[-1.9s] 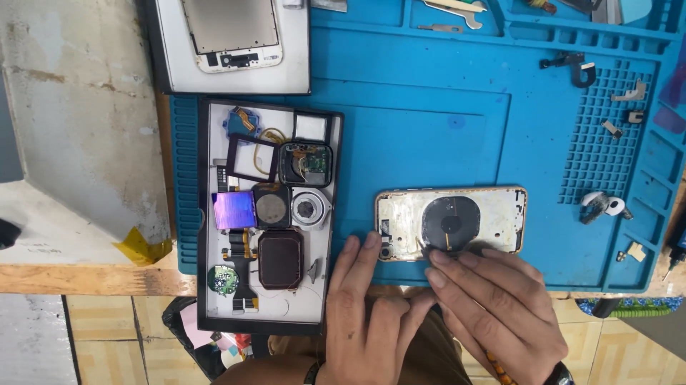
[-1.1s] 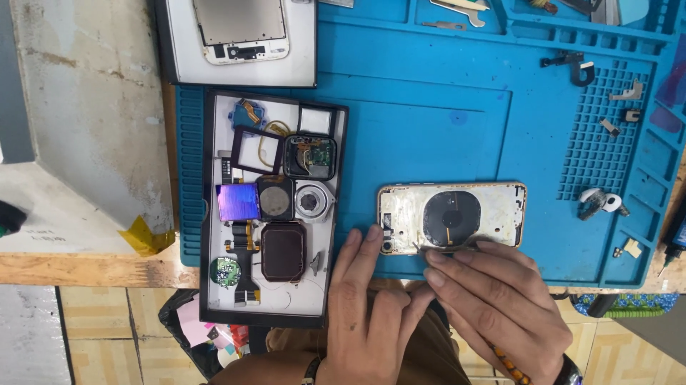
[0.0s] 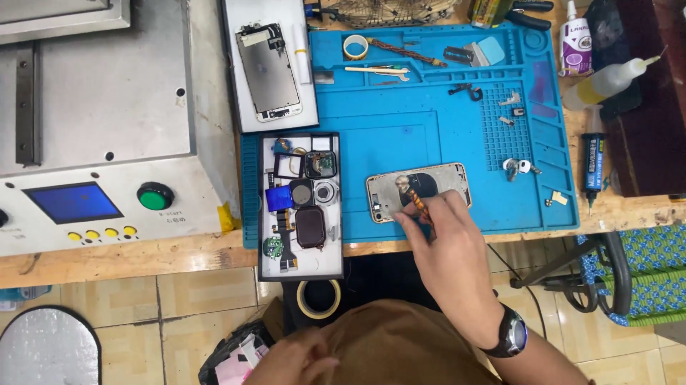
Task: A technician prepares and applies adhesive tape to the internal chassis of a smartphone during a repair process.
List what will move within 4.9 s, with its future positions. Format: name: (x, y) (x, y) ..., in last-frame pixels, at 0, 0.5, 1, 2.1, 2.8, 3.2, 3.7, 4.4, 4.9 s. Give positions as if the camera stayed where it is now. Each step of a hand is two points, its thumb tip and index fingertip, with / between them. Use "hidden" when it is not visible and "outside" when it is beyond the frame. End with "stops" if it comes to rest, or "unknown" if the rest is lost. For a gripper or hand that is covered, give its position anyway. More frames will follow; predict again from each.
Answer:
smartphone chassis with black charging coil: (418, 191) (418, 193) (422, 190) (424, 183) (409, 173) stops
craft knife with orange patterned handle: (419, 205) (407, 200) (490, 259) (576, 323) (446, 230) (421, 233) (416, 228) (420, 226) (428, 224)
left hand: (338, 362)/(320, 361) (309, 372)/(279, 377) (335, 349)/(348, 376) (393, 210)/(414, 167) (374, 207)/(381, 152) (374, 210)/(372, 151) (374, 213)/(374, 151) stops
right hand: (399, 219)/(406, 212) (398, 212)/(414, 211) (460, 268)/(479, 258) (556, 295)/(545, 304) (425, 231)/(428, 205) (402, 229)/(402, 212) (394, 219)/(394, 204) (397, 219)/(395, 202) (401, 217)/(398, 200)

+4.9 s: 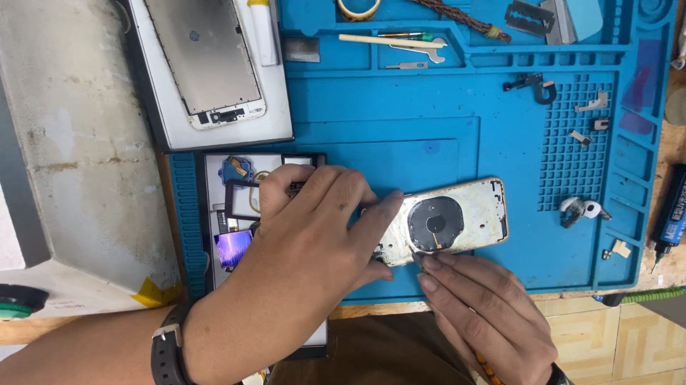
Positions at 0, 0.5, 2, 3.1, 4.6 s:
right hand: (420, 301)/(418, 278) (431, 303)/(425, 279) (421, 284)/(420, 264) (417, 288)/(414, 267) (424, 295)/(421, 272)

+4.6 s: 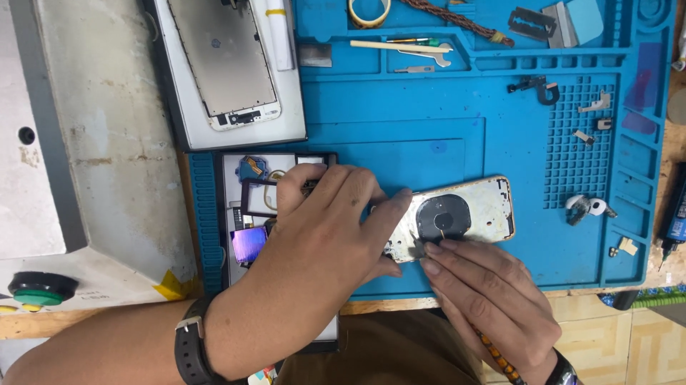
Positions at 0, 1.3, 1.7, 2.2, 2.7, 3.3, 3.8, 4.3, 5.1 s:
craft knife with orange patterned handle: (472, 319) (469, 317) (468, 310) (468, 315) (470, 320) (488, 320) (478, 319) (458, 315) (461, 312)
left hand: (393, 276)/(402, 199) (395, 275)/(403, 196) (396, 274)/(406, 193) (396, 273)/(406, 197) (394, 277)/(407, 200) (403, 277)/(419, 187) (386, 206)/(382, 221) (375, 208)/(371, 217) (388, 210)/(375, 219)
right hand: (429, 291)/(426, 268) (427, 284)/(426, 263) (426, 278)/(423, 258) (425, 276)/(423, 258) (424, 277)/(424, 259) (442, 296)/(443, 270) (443, 300)/(441, 272) (421, 285)/(420, 265) (425, 275)/(426, 261)

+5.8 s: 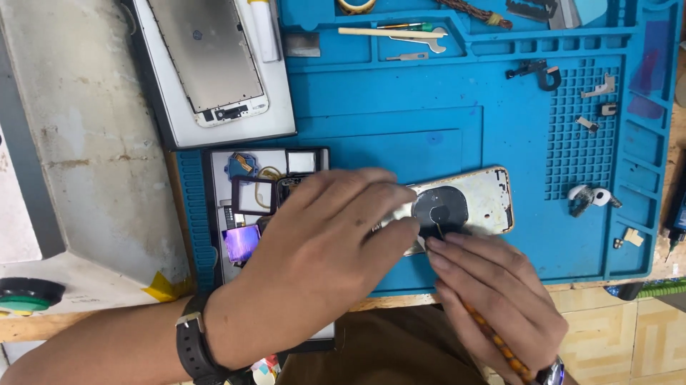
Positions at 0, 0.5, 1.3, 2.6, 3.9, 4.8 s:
craft knife with orange patterned handle: (480, 321) (485, 322) (463, 322) (469, 320) (511, 358) (499, 343)
left hand: (403, 221)/(404, 222) (373, 191)/(361, 206) (369, 215)/(373, 223) (367, 215)/(376, 222) (394, 211)/(383, 221) (373, 208)/(382, 212)
right hand: (435, 284)/(437, 260) (443, 303)/(439, 277) (419, 296)/(416, 276) (425, 297)/(420, 276) (442, 312)/(440, 288) (437, 303)/(433, 280)

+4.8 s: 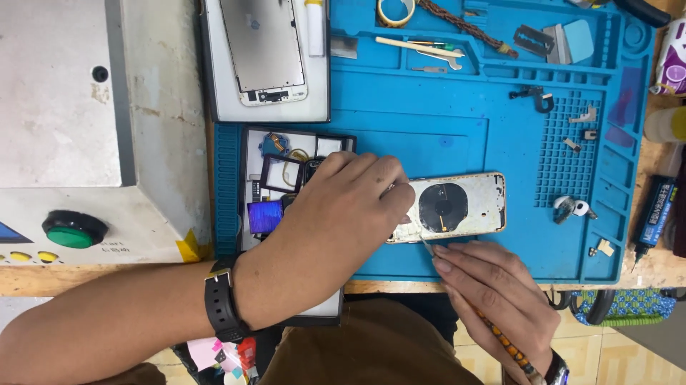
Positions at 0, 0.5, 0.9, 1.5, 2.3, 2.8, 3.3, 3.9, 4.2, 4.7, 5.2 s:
craft knife with orange patterned handle: (486, 319) (484, 316) (487, 316) (479, 308) (480, 311) (477, 310) (487, 310) (520, 315) stops
left hand: (382, 200)/(391, 203) (380, 204)/(393, 203) (384, 202)/(394, 203) (383, 198)/(388, 202) (390, 204)/(391, 203) (384, 199)/(388, 207) (387, 203)/(385, 212) (418, 230)/(409, 225) (427, 220)/(409, 230) (409, 215)/(416, 223) (408, 214)/(410, 221)
right hand: (433, 286)/(432, 264) (435, 286)/(433, 263) (437, 284)/(435, 263) (433, 281)/(434, 259) (433, 277)/(433, 255) (433, 274)/(433, 255) (441, 281)/(442, 263) (472, 288)/(468, 271) stops

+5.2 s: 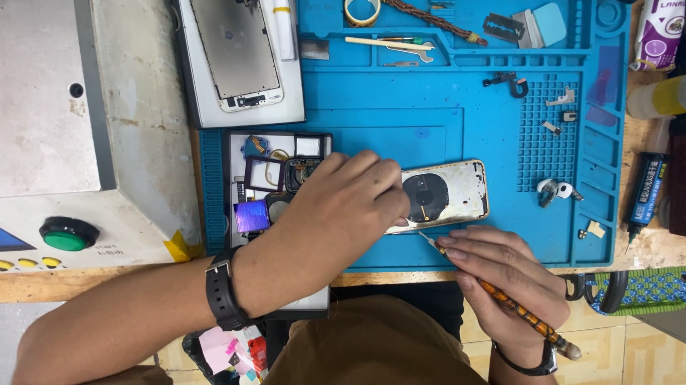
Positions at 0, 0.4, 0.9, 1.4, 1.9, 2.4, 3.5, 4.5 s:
craft knife with orange patterned handle: (501, 296) (505, 295) (522, 300) (454, 301) (449, 294) (461, 306) (448, 292) (463, 282)
left hand: (389, 205)/(389, 211) (404, 209)/(405, 213) (403, 262)/(411, 274) (199, 374)/(197, 384) outside outside (345, 213)/(381, 201) (366, 234)/(385, 202)
right hand: (453, 271)/(448, 257) (455, 270)/(449, 252) (476, 289)/(463, 267) (415, 277)/(409, 262) (403, 265)/(397, 251) (407, 275)/(406, 259) (401, 267)/(397, 247) (427, 267)/(426, 247)

